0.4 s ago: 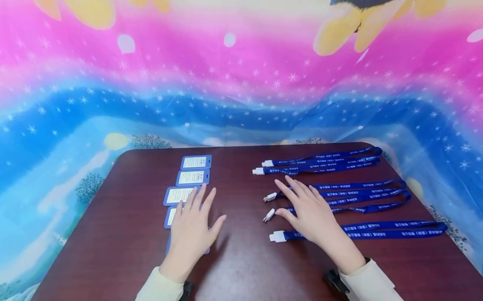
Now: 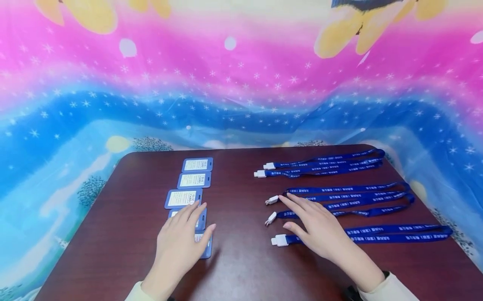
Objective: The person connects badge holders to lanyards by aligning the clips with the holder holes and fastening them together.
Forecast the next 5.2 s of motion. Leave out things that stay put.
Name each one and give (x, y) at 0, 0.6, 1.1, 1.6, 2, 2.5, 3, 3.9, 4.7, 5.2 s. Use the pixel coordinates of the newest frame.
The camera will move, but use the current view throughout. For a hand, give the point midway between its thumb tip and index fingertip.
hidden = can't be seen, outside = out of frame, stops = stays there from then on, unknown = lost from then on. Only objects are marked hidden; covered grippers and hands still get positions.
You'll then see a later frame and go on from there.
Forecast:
blue lanyard with white clip: (366, 234) (366, 234) (366, 234) (365, 234) (364, 234) (356, 235) (338, 237) (311, 236) (306, 236) (305, 236)
left hand: (212, 217) (205, 232) (204, 239) (201, 244) (197, 245) (198, 246) (201, 248) stops
right hand: (284, 212) (285, 230) (284, 241) (282, 244) (280, 244) (271, 245) (255, 245) (230, 241) (223, 241) (225, 243)

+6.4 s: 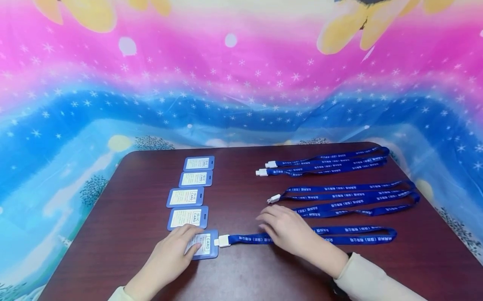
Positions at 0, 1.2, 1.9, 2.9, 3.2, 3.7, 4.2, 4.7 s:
blue badge holder: (188, 218) (188, 218) (188, 218) (188, 218) (190, 218) (200, 218) stops
blue lanyard with white clip: (347, 208) (346, 208) (342, 208) (329, 210) (329, 210) (328, 211) (322, 211) (309, 210)
left hand: (205, 239) (208, 241) (203, 234) (199, 219) (202, 219) (212, 219) stops
right hand: (260, 225) (271, 216) (266, 217) (254, 216) (254, 216) (254, 216) (246, 215) (233, 214)

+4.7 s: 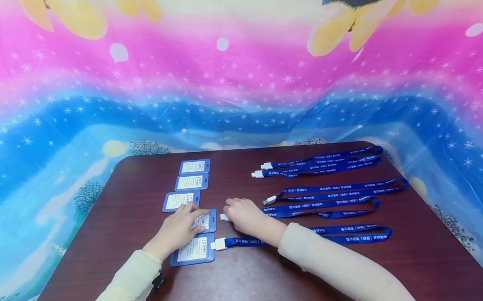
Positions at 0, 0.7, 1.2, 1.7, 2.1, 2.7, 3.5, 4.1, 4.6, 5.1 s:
left hand: (209, 222) (209, 222) (209, 222) (210, 221) (210, 222) (209, 222) (200, 219) stops
right hand: (229, 216) (223, 216) (223, 216) (221, 217) (221, 217) (224, 219) (270, 207) (269, 203) (269, 200) (265, 201)

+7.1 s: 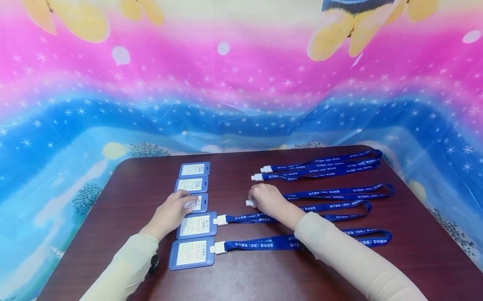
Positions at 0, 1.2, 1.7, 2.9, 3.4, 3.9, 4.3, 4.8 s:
blue lanyard with white clip: (323, 195) (315, 194) (303, 194) (290, 193) stops
left hand: (196, 205) (206, 205) (206, 204) (205, 203) (205, 203) (206, 203) (205, 201) (204, 196)
right hand: (253, 201) (246, 200) (233, 200) (221, 201) (219, 200) (219, 200) (223, 196) (241, 186)

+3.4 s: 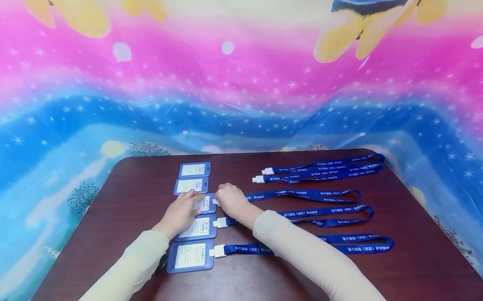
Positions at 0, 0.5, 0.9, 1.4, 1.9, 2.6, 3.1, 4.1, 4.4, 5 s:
left hand: (205, 205) (206, 205) (205, 202) (204, 198) (202, 196) (201, 196) (198, 189) (200, 185) (205, 185) (207, 185)
right hand: (219, 202) (220, 202) (224, 198) (242, 188) (260, 180) stops

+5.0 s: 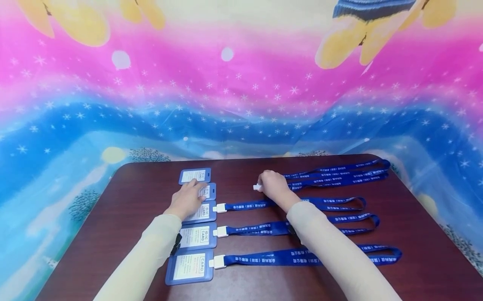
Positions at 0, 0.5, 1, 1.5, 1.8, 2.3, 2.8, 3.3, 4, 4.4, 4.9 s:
blue lanyard with white clip: (324, 182) (320, 182) (307, 184) (296, 184) (290, 185) (286, 185) stops
left hand: (208, 191) (208, 191) (209, 191) (208, 191) (208, 190) (208, 191) (208, 191) (209, 191) (204, 184) (201, 184) (198, 183)
right hand: (261, 187) (255, 188) (243, 189) (232, 190) (226, 189) (223, 191) (220, 191) (220, 191) (242, 179) (260, 177) (270, 178)

